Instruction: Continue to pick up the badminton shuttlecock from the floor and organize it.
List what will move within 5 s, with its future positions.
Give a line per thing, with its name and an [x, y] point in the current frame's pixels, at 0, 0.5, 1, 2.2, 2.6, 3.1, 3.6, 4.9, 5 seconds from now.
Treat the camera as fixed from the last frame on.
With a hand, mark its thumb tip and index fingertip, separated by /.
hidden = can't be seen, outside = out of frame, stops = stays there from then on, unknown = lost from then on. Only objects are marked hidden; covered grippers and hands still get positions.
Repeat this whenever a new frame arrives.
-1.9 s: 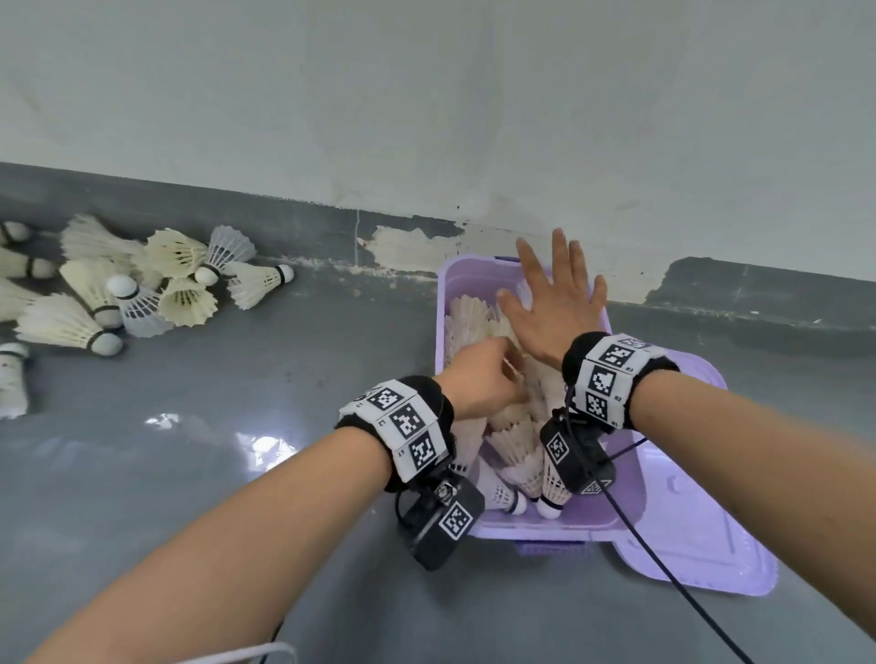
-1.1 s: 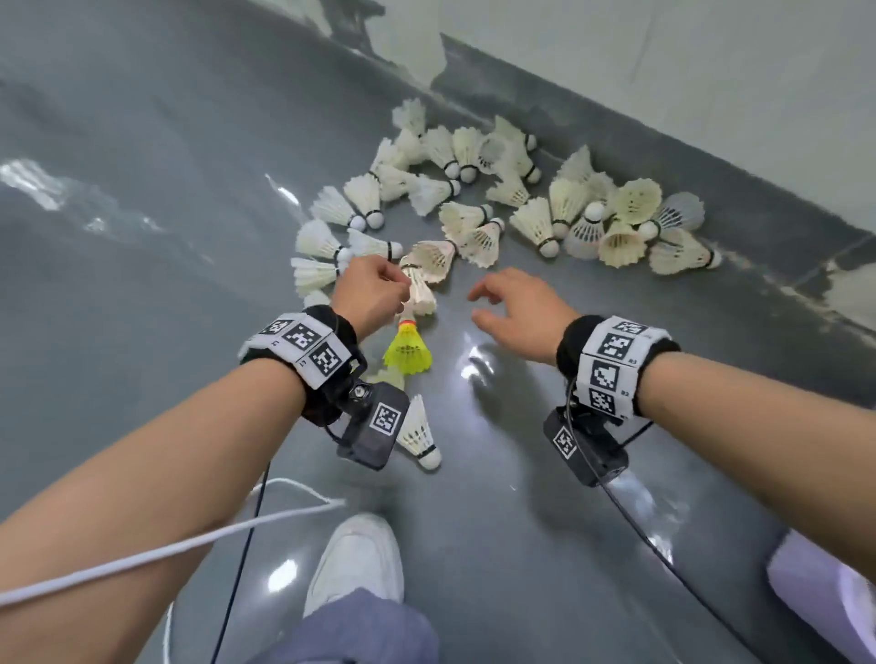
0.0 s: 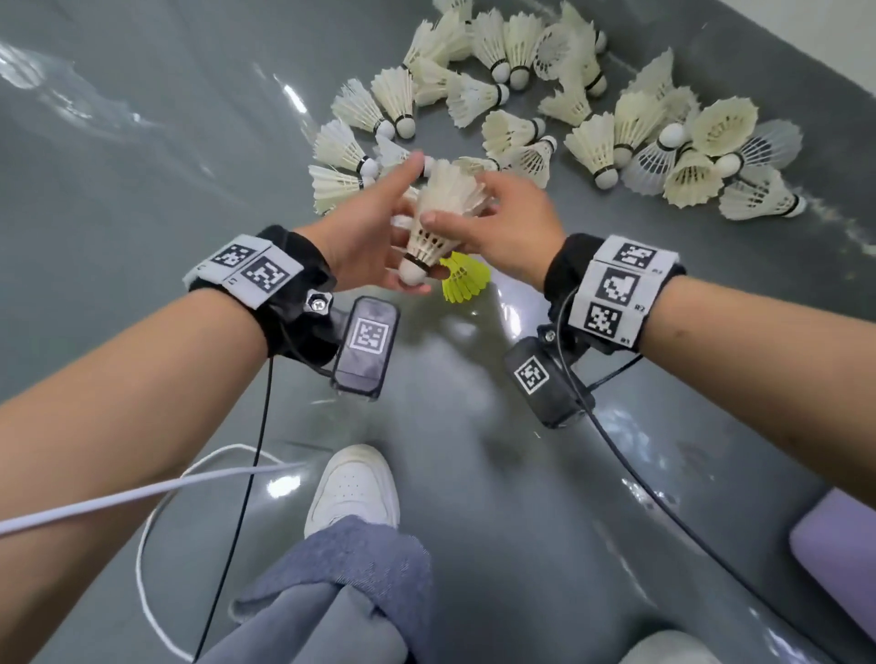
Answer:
stack of white shuttlecocks with one yellow: [438, 222] [387, 236] [405, 226] [418, 278] [418, 272] [421, 263] [404, 261] [393, 254] [380, 256]
yellow shuttlecock: [464, 278] [464, 278] [473, 231] [418, 234] [421, 229] [425, 239] [407, 235] [397, 249] [383, 248]
white shuttlecock: [452, 212] [452, 212] [452, 212] [463, 220] [451, 164] [429, 212] [412, 215] hidden hidden
white shuttlecock: [469, 176] [469, 176] [469, 176] [469, 176] [469, 176] [469, 176] [469, 176] [406, 208] [395, 207]
left hand: [431, 162]/[448, 222] [422, 181]/[423, 195] [426, 163]/[430, 178] [443, 236]/[424, 221] [446, 236]/[421, 217] [452, 252]/[429, 191] [438, 235]/[411, 207] [410, 214]/[395, 200] [398, 212]/[383, 196]
right hand: [414, 221]/[438, 214] [456, 274]/[431, 219] [494, 214]/[474, 196] [463, 228]/[452, 198] [461, 142]/[457, 155] [446, 203]/[444, 224] [473, 191]/[447, 140] [407, 141]/[395, 161] [424, 165]/[390, 151]

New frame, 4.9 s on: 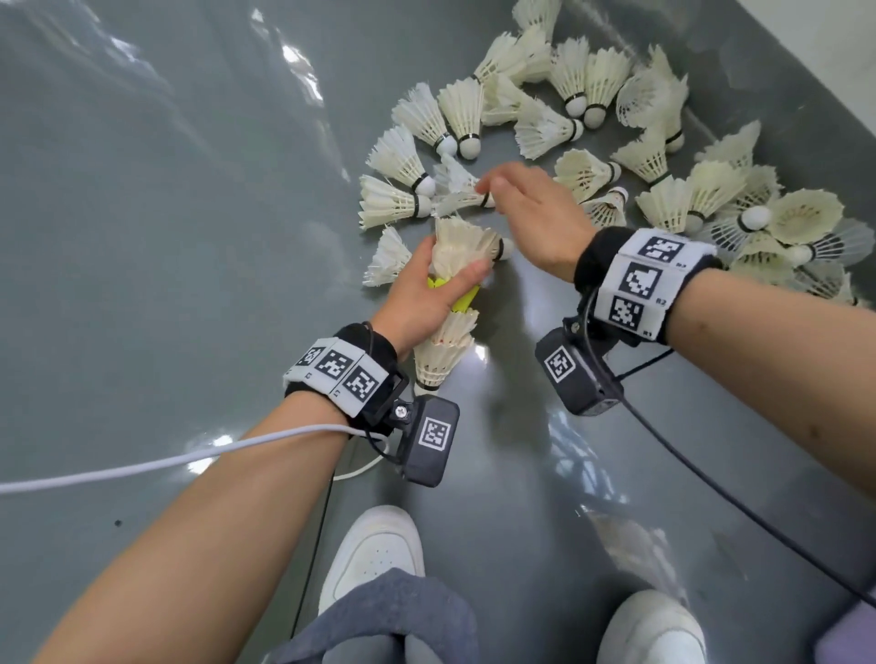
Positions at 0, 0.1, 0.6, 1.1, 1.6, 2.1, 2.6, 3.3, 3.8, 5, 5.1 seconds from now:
stack of white shuttlecocks with one yellow: [453, 298] [439, 298] [432, 293] [431, 281] [354, 241] [310, 245] [371, 245] [392, 237] [368, 222] [414, 221] [419, 219]
yellow shuttlecock: [458, 293] [443, 290] [435, 286] [436, 285] [354, 243] [310, 249] [370, 251] [392, 269] [363, 250] [398, 270] [401, 268]
white shuttlecock: [463, 241] [447, 238] [440, 231] hidden hidden hidden hidden hidden hidden hidden hidden
white shuttlecock: [478, 245] [478, 245] [503, 183] [427, 206] [317, 156] [248, 157] hidden hidden hidden hidden hidden
white shuttlecock: [389, 259] [389, 259] [389, 259] [389, 259] [405, 238] [422, 215] [440, 191] [397, 159] [377, 119] hidden hidden
white shuttlecock: [391, 203] [391, 203] [391, 203] [391, 203] [391, 203] [363, 194] [391, 205] [438, 222] [438, 222] [424, 115] [424, 113]
left hand: [484, 261]/[464, 238] [472, 257]/[450, 231] [463, 249]/[440, 228] [463, 246]/[442, 219] [376, 196]/[339, 175] [328, 204]/[299, 187] [396, 210]/[366, 189] [426, 235]/[399, 208] [393, 212]/[363, 188] [441, 251]/[417, 206] [446, 250]/[421, 206]
right hand: [497, 181]/[472, 196] [503, 205]/[464, 181] [500, 182]/[510, 191] [452, 173]/[445, 193] [433, 247]/[414, 198] [343, 279]/[331, 223] [425, 204]/[449, 201] [397, 133]/[415, 179] [447, 181]/[441, 126] [445, 79]/[432, 108] [449, 64]/[425, 103]

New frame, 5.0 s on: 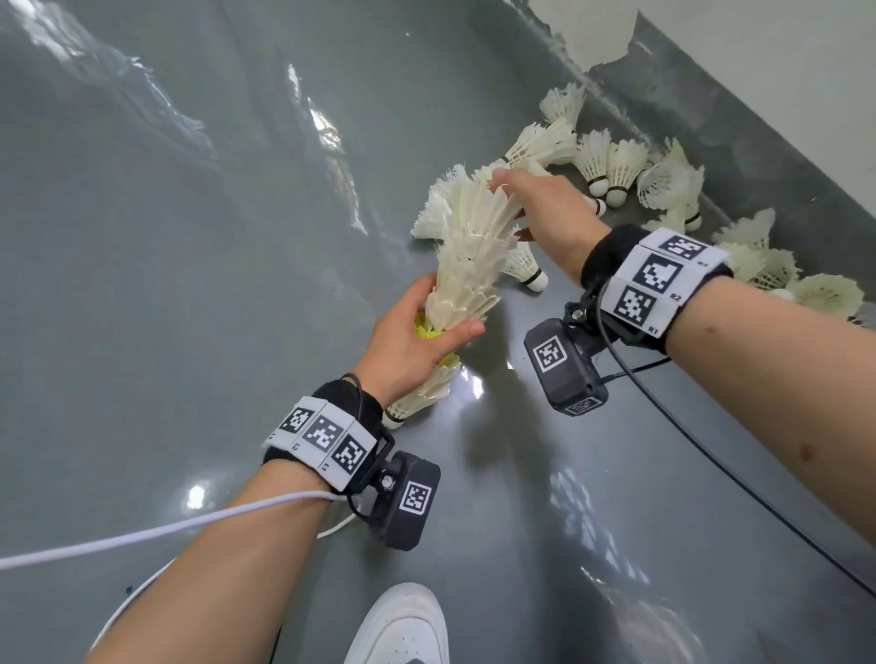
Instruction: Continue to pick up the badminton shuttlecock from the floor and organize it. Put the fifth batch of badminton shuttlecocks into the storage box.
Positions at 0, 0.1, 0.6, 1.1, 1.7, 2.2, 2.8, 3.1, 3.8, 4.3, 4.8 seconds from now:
stack of white shuttlecocks with one yellow: [454, 294] [459, 293] [439, 284] [451, 282] [513, 267] outside outside outside outside outside outside
yellow shuttlecock: [435, 338] [439, 337] [424, 328] [432, 328] [484, 319] [803, 421] outside outside outside outside outside
white shuttlecock: [482, 212] [482, 211] [462, 187] [477, 188] hidden hidden hidden hidden hidden hidden hidden
white shuttlecock: [523, 266] [523, 266] [523, 266] [554, 132] [588, 144] outside hidden hidden hidden hidden hidden
left hand: [479, 323]/[455, 279] [483, 323]/[459, 279] [466, 309]/[441, 268] [473, 313]/[450, 267] [533, 304]/[507, 260] outside/[856, 372] outside outside outside outside outside
right hand: [491, 172]/[479, 197] [497, 161]/[474, 193] [515, 240]/[503, 195] [570, 124]/[558, 152] [554, 156]/[552, 168] outside outside outside outside outside outside

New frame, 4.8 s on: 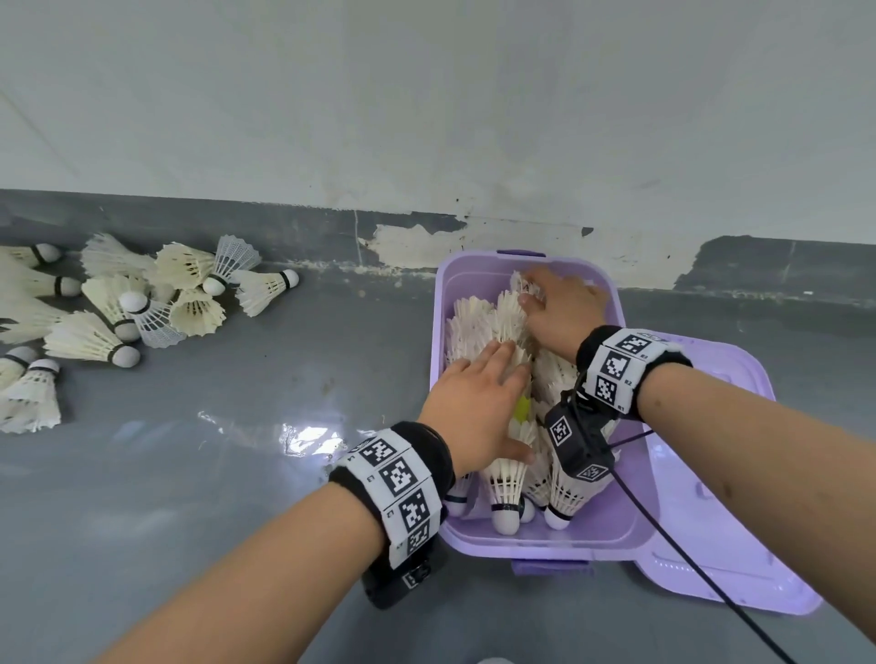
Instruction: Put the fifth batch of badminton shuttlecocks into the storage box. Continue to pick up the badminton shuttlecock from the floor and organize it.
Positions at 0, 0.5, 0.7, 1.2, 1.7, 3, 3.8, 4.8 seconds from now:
stack of white shuttlecocks with one yellow: [509, 400] [511, 401] [491, 411] [491, 411] hidden hidden hidden hidden
yellow shuttlecock: [520, 408] [512, 406] [480, 404] hidden hidden hidden hidden hidden
left hand: [536, 450]/[529, 356] [544, 441]/[541, 349] [492, 438]/[479, 344] outside outside outside outside outside
right hand: [528, 294]/[523, 273] [524, 275]/[532, 242] [477, 267]/[478, 237] [246, 303]/[237, 283] [76, 241]/[56, 236] outside outside outside

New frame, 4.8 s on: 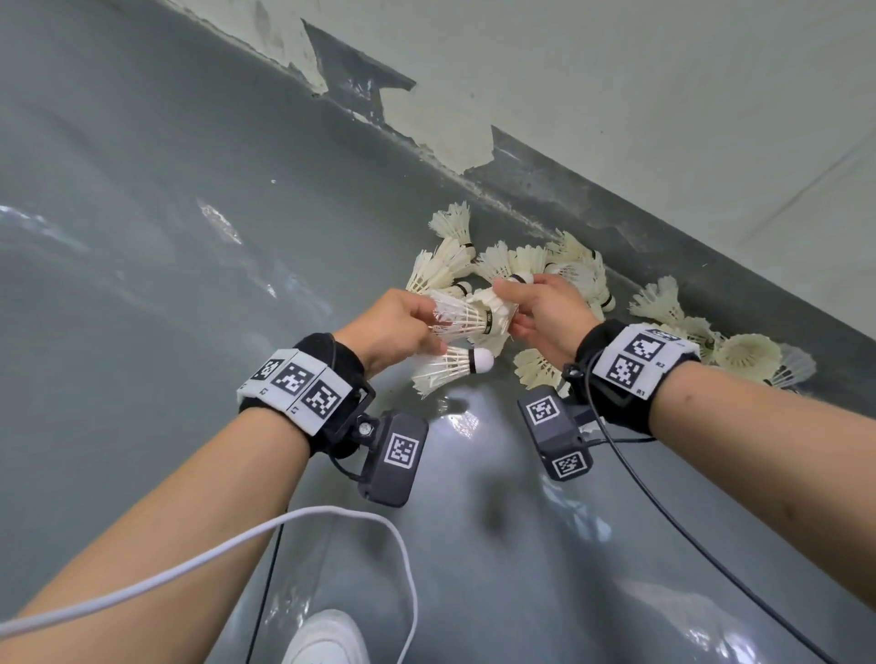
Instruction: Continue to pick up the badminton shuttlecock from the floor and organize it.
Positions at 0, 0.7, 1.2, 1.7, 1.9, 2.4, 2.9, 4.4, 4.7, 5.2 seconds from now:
stack of white shuttlecocks: [493, 315] [484, 310] [490, 316] [477, 301] [495, 276] [455, 277] [429, 307] [382, 314] [400, 310] [402, 292]
white shuttlecock: [450, 368] [462, 380] [431, 318] [457, 296] hidden hidden hidden hidden hidden hidden
white shuttlecock: hidden hidden hidden hidden [485, 335] [486, 333] [486, 331] [394, 282] hidden hidden
white shuttlecock: hidden hidden hidden hidden hidden hidden hidden [447, 305] [468, 244] [420, 265]
left hand: [439, 351]/[449, 338] [463, 353]/[479, 338] [415, 298]/[412, 279] [451, 258]/[454, 261] [480, 261]/[431, 245] [481, 282]/[434, 264] [453, 304]/[437, 294] [398, 324]/[383, 294] [414, 327]/[395, 292] [408, 324]/[389, 282]
right hand: [490, 286]/[506, 285] [464, 312]/[516, 282] [481, 306]/[509, 296] [464, 293]/[492, 289] [494, 259]/[491, 268] [490, 250]/[417, 315] [500, 337]/[486, 312] [461, 338]/[445, 296] [472, 237]/[471, 258] [446, 235]/[435, 240]

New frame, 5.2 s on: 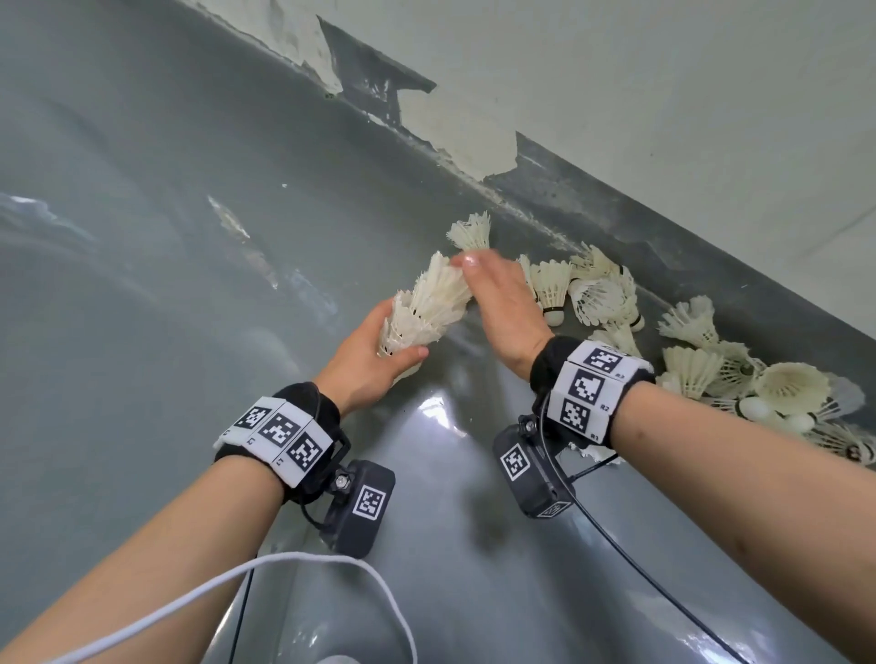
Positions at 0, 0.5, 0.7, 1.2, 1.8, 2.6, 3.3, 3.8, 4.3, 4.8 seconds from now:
stack of white shuttlecocks: [422, 312] [383, 299] [387, 303] [399, 309] [394, 312] [417, 299] [428, 268] [438, 281] [448, 301] [466, 315]
white shuttlecock: [442, 283] [402, 270] [409, 273] [420, 284] [413, 285] hidden hidden hidden hidden hidden
nested white shuttlecocks: [452, 284] [452, 284] [442, 308] [466, 331] [455, 335] [452, 248] [463, 225] [477, 240] [494, 266] hidden
bright white shuttlecock: [598, 301] [598, 301] [598, 301] [598, 301] [598, 301] hidden hidden [569, 315] [576, 242] [541, 279]
left hand: [426, 346]/[407, 299] [388, 334]/[369, 291] [392, 336]/[372, 292] [402, 343]/[381, 296] [394, 347]/[376, 301] [410, 354]/[393, 312] [411, 333]/[393, 287] [416, 341]/[402, 299] [423, 353]/[406, 303] [424, 371]/[419, 321]
right hand: [472, 253]/[458, 257] [435, 322]/[430, 288] [447, 311]/[440, 310] [469, 346]/[511, 259] [465, 325]/[477, 305] [454, 249]/[454, 251] [541, 332]/[548, 274] [568, 339]/[573, 298] [606, 248]/[580, 227] [545, 273]/[517, 272]

